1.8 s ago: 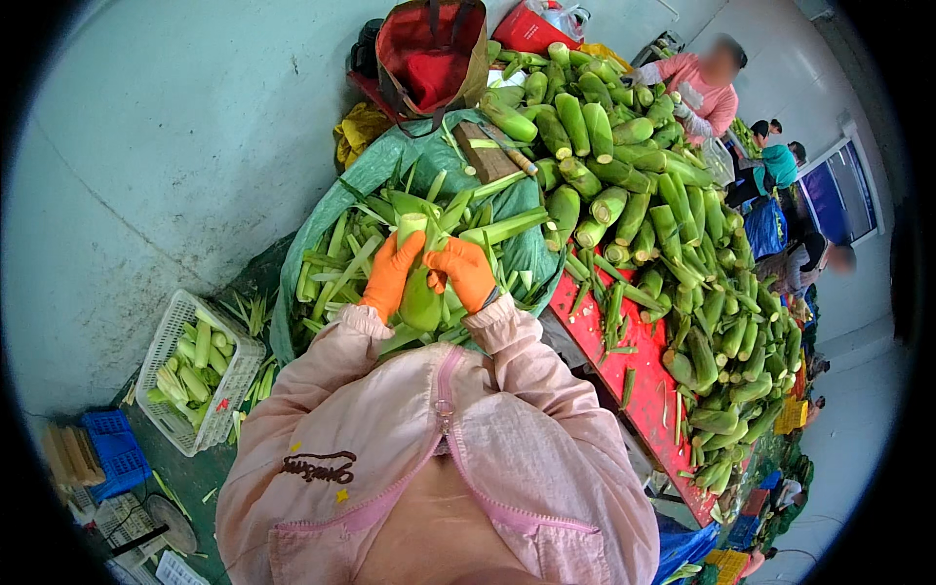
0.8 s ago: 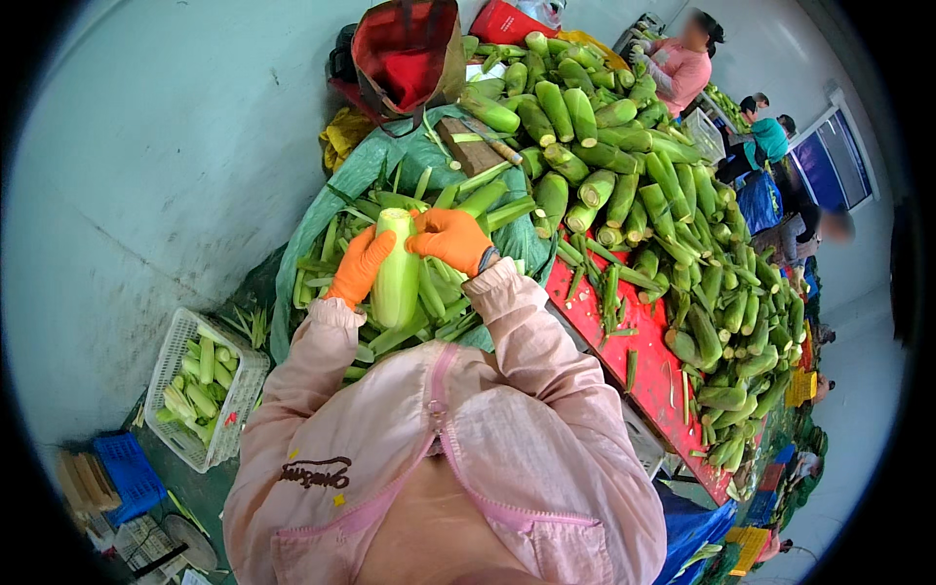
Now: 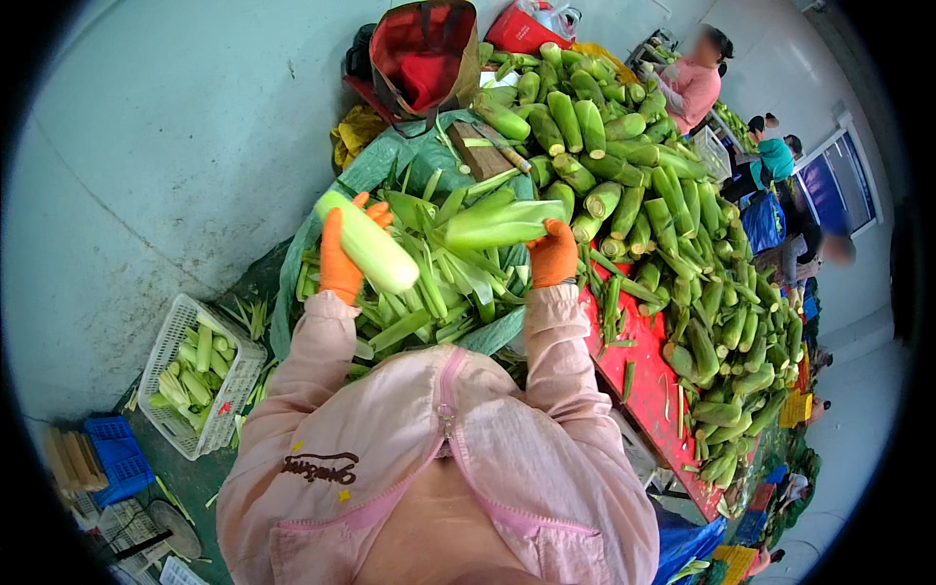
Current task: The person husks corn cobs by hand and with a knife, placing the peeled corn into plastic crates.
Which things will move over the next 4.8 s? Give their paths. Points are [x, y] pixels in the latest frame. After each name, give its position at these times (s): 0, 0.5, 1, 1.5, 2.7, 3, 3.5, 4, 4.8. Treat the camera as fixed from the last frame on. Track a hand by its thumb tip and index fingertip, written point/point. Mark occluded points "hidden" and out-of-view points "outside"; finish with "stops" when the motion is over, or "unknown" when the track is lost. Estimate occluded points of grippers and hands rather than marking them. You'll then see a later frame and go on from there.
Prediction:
corn cob: [367, 243] [510, 257] [634, 444] hidden hidden hidden hidden hidden hidden
corn cob: [646, 279] [646, 279] [646, 279] [657, 301] [565, 272] [503, 262] [454, 257] [444, 277] [434, 283]
left hand: [332, 209]/[367, 196] [522, 285]/[517, 222] [558, 299]/[562, 267] [543, 292]/[542, 268] [569, 299]/[571, 246] [513, 290]/[507, 231] [467, 284]/[455, 225] [450, 261]/[452, 236] [427, 228]/[445, 242]
right hand: [551, 215]/[541, 215] [495, 267]/[510, 239] [629, 434]/[643, 439] [637, 313]/[656, 317] [579, 288]/[576, 290] [522, 272]/[518, 281] [479, 259]/[473, 271] [471, 260]/[463, 267] [444, 262]/[443, 272]

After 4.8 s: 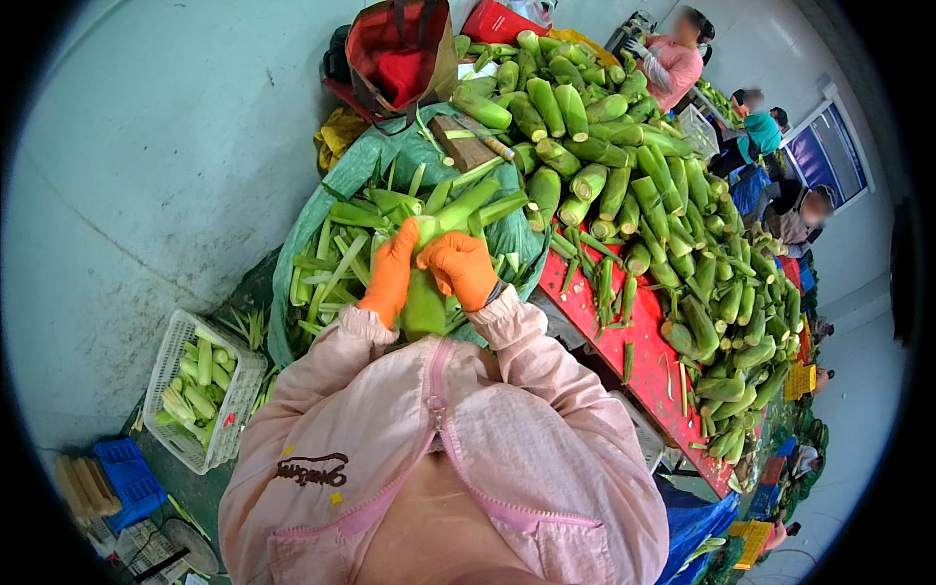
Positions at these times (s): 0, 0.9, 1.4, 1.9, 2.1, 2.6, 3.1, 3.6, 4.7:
corn cob: [421, 278] [363, 211] [403, 251] [411, 250] [396, 239] [373, 234] [400, 263] [406, 244] [376, 201]
left hand: [410, 224]/[430, 236] [334, 164]/[347, 174] [404, 215]/[406, 197] [413, 225]/[408, 205] [400, 202]/[400, 197] [345, 186]/[372, 180] [403, 226]/[417, 204] [414, 216]/[410, 204] [359, 162]/[363, 151]
right hand: [429, 256]/[429, 266] [471, 263]/[467, 279] [412, 234]/[425, 232] [441, 228]/[438, 237] [430, 237]/[425, 239] [431, 224]/[452, 209] [415, 241]/[417, 239] [441, 242]/[436, 240] [391, 260]/[411, 205]

